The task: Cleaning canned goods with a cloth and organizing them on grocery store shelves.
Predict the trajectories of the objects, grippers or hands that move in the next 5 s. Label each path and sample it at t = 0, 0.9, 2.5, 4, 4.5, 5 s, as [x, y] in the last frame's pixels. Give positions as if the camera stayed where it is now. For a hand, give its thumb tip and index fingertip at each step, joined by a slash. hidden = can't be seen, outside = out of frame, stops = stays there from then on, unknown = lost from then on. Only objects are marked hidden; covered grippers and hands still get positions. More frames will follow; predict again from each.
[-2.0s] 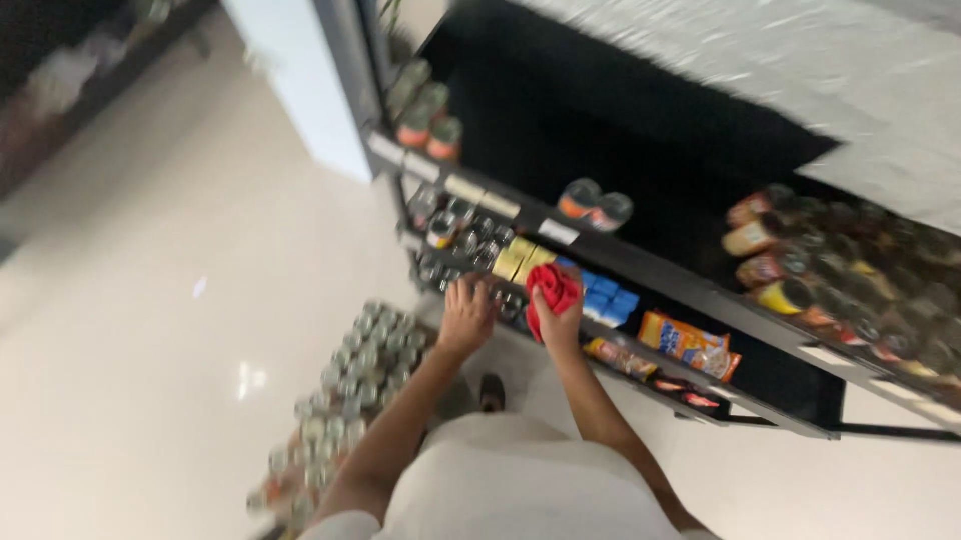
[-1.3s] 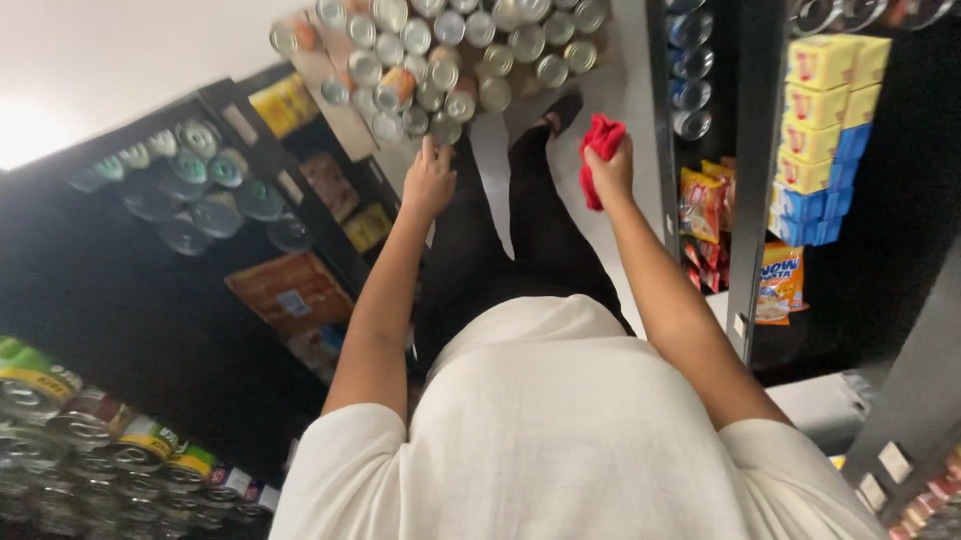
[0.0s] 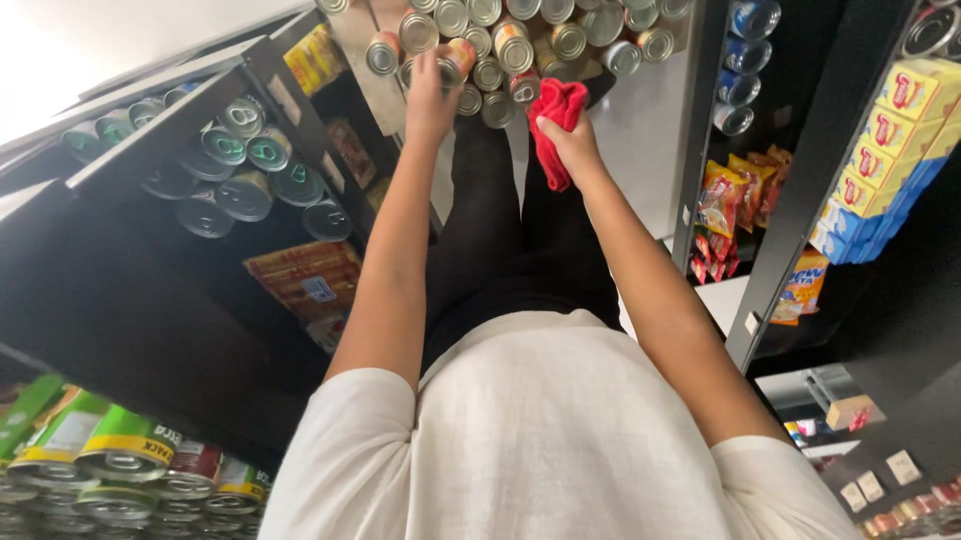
red cloth: [557, 123] [528, 123] [445, 26] [484, 16] [506, 32] [528, 46]
orange beef loaf can: [453, 63] [462, 76] [398, 31] [398, 31] [408, 27] [397, 28]
left hand: [457, 94]/[445, 52] [471, 106]/[462, 66] unknown
right hand: [545, 122]/[552, 101] [518, 132]/[532, 84] [432, 35]/[426, 0] [467, 29]/outside [489, 42]/[495, 5] [509, 56]/[522, 15]

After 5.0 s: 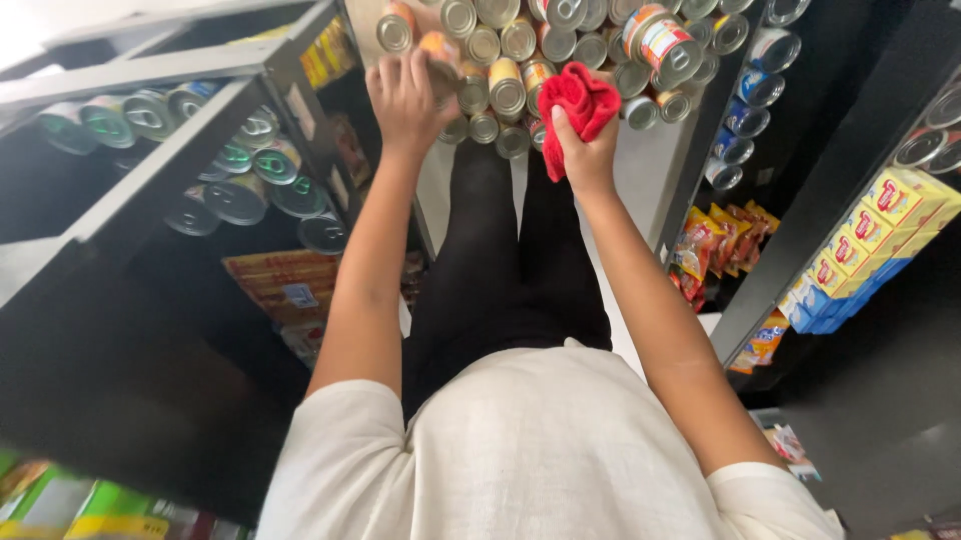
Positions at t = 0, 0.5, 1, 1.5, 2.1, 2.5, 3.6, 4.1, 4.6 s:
red cloth: [578, 108] [576, 178] [768, 518] outside outside outside outside outside outside
orange beef loaf can: [440, 60] [536, 208] [665, 419] [843, 520] outside outside outside outside outside
left hand: [457, 87]/[424, 50] [556, 227]/[472, 125] [689, 357]/[741, 303] [874, 479]/[828, 419] outside/[885, 493] outside/[801, 488] outside/[813, 523] [781, 538]/[755, 499] outside
right hand: [556, 113]/[578, 77] [561, 147]/[552, 121] [704, 527]/[779, 489] outside outside outside outside outside outside

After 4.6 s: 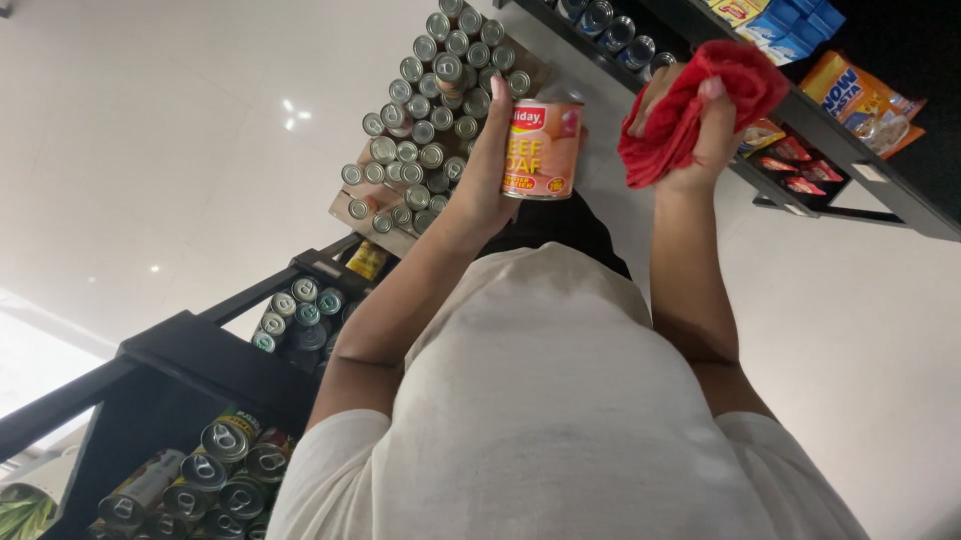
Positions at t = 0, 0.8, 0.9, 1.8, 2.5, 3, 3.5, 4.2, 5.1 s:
red cloth: [698, 108] [757, 75] [813, 18] outside outside outside outside [453, 121] [431, 190]
orange beef loaf can: [542, 150] [599, 138] [622, 65] outside outside outside outside stops
left hand: [493, 88]/[567, 120] [619, 94]/[633, 82] outside/[658, 30] outside outside outside outside [473, 229]/[463, 231] [423, 223]/[422, 238]
right hand: [707, 85]/[698, 74] [738, 74]/[724, 66] [829, 7]/outside outside outside outside outside [440, 104]/[433, 101] [421, 180]/[422, 174]

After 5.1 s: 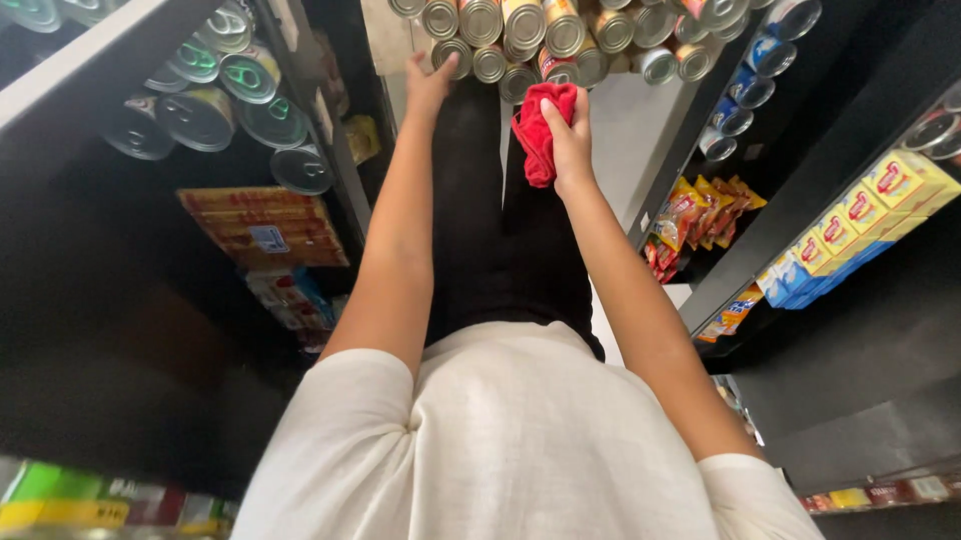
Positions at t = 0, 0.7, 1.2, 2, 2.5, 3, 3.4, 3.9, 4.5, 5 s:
red cloth: [542, 129] [546, 151] [634, 254] [893, 529] outside outside outside outside outside outside
orange beef loaf can: [449, 58] [444, 91] [604, 274] [845, 478] [911, 466] [850, 422] [876, 524] [859, 484] [781, 469] [762, 477]
left hand: [452, 57]/[424, 51] [452, 121]/[429, 77] [613, 309]/[585, 258] [887, 515]/[822, 474] [899, 514]/[880, 459] [872, 464]/[829, 410] outside/[940, 539] [814, 485]/[930, 520] [735, 489]/[823, 463] [817, 509]/[812, 464]
right hand: [548, 106]/[553, 93] [556, 134]/[559, 115] [625, 253]/[622, 223] [912, 536]/[917, 518] [793, 523]/outside outside outside/[934, 522] outside outside/[929, 537] outside

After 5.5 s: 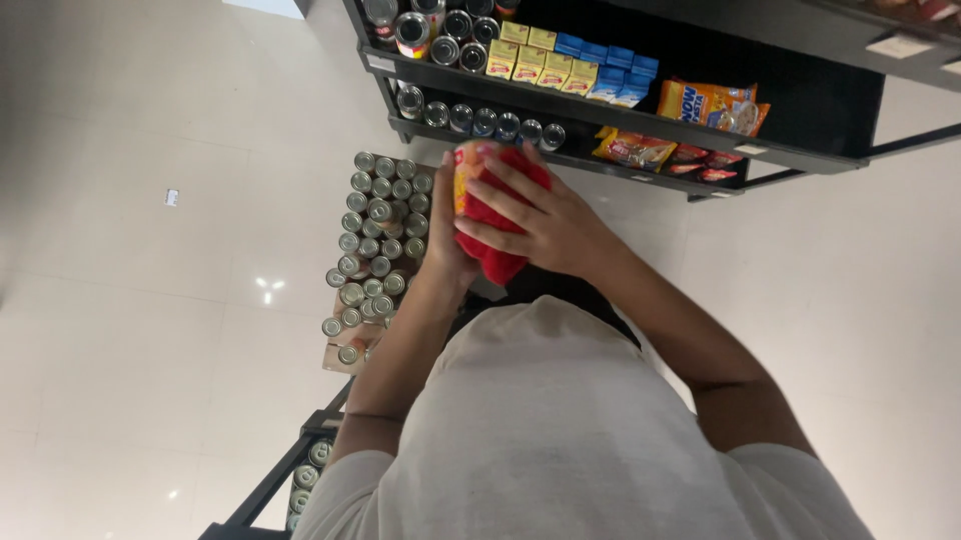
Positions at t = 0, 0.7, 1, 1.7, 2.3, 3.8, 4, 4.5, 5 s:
red cloth: [499, 213] [525, 81] outside outside outside outside [455, 92] [450, 202] [438, 242]
orange beef loaf can: [471, 172] [486, 62] outside outside outside outside outside hidden hidden
left hand: [444, 146]/[497, 148] [519, 79]/[472, 20] outside outside outside outside [435, 133]/[422, 115] [447, 316]/[442, 324] [435, 320]/[426, 326]
right hand: [488, 236]/[454, 221] [495, 133]/[497, 72] outside outside outside outside [434, 90]/[432, 65] [433, 203]/[442, 191] [420, 242]/[434, 241]

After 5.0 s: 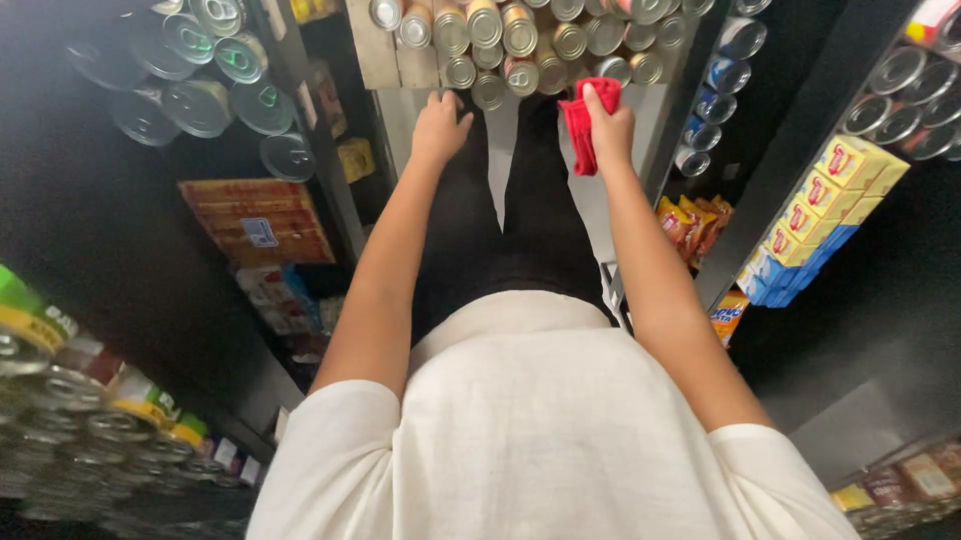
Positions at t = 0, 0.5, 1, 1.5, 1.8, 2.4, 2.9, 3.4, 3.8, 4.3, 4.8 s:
red cloth: [589, 120] [505, 95] [481, 122] [469, 106] [446, 112] [500, 68] [424, 127] [526, 113] [537, 97] [539, 108] [562, 153]
small red Hunt's can: [521, 75] [496, 79] [469, 83] [453, 61] [424, 86] [416, 69] stops
yellow-orange labelled can: [520, 31] [520, 31] [520, 31] [520, 31] [520, 31] [505, 28] [393, 75] [386, 48] stops
orange labelled can: hidden hidden [535, 60] [535, 60] [535, 60] [535, 60] [535, 60] [535, 60] [535, 60] [542, 69] [541, 94]
left hand: [467, 119]/[455, 106] [464, 38]/outside [408, 15]/outside [406, 41]/outside [428, 92]/[423, 61] [415, 93]/[396, 56] [379, 82]/[392, 85] [362, 50]/[383, 60] [438, 65]/[443, 26] [438, 70]/[445, 21] [507, 103]/[514, 84]
right hand: [589, 92]/[587, 108] [492, 93]/[533, 57] [471, 122]/[490, 78] [458, 94]/[475, 61] [439, 109]/[453, 67] [493, 74]/[501, 23] [432, 138]/[406, 80] [523, 101]/[546, 66] [534, 103]/[544, 44] [532, 116]/[551, 69] [568, 117]/[543, 118]

